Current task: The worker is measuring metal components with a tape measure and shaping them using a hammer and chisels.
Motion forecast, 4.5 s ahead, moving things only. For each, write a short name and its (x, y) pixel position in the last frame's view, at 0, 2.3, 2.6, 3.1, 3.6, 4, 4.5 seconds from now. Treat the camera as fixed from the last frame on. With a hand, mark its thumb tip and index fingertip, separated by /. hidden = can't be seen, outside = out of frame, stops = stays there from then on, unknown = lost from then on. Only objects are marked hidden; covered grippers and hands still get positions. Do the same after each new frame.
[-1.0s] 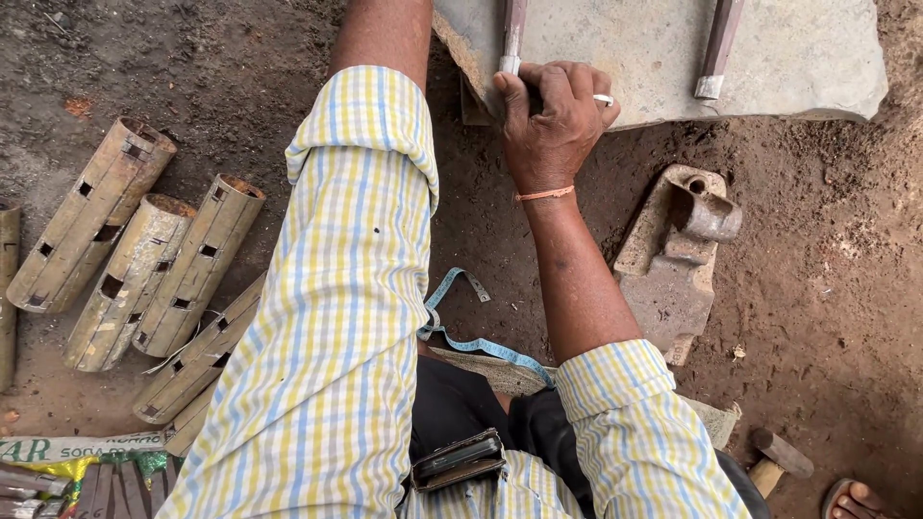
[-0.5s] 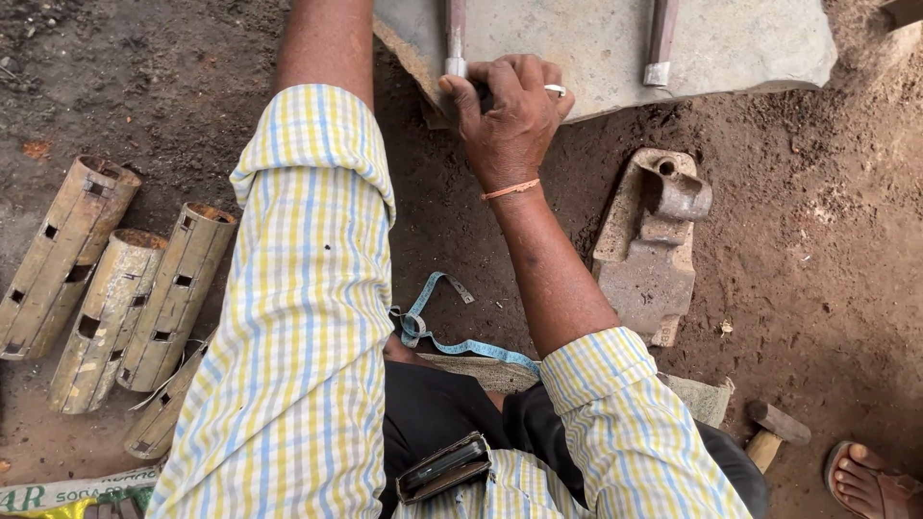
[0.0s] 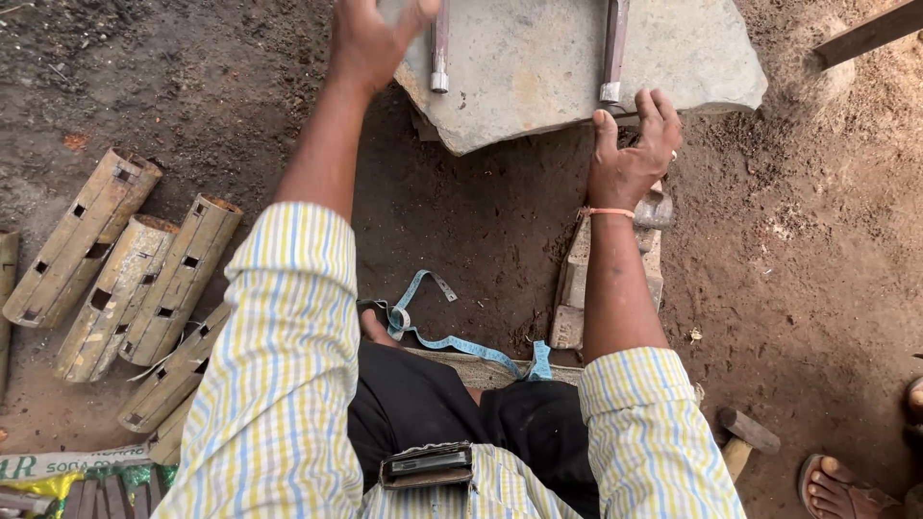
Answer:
right hand: (598, 110)/(641, 91) (618, 181)/(656, 146) (651, 362)/(663, 337) (620, 350)/(628, 346) (523, 423)/(536, 363) (519, 354)/(522, 348) (533, 347)/(537, 333)

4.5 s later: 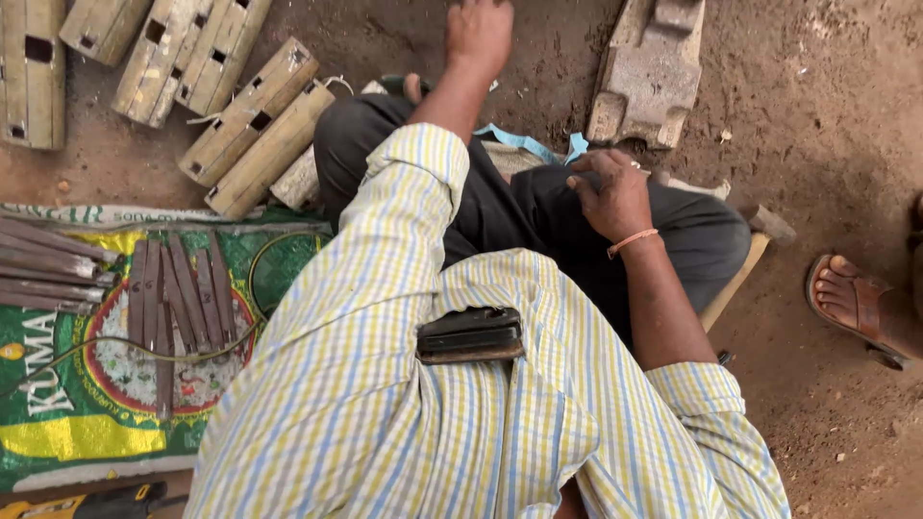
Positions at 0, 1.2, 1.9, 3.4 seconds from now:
blue and white measuring tape: hidden outside outside (580, 65)
right hand: (573, 181)/(580, 165) outside outside outside

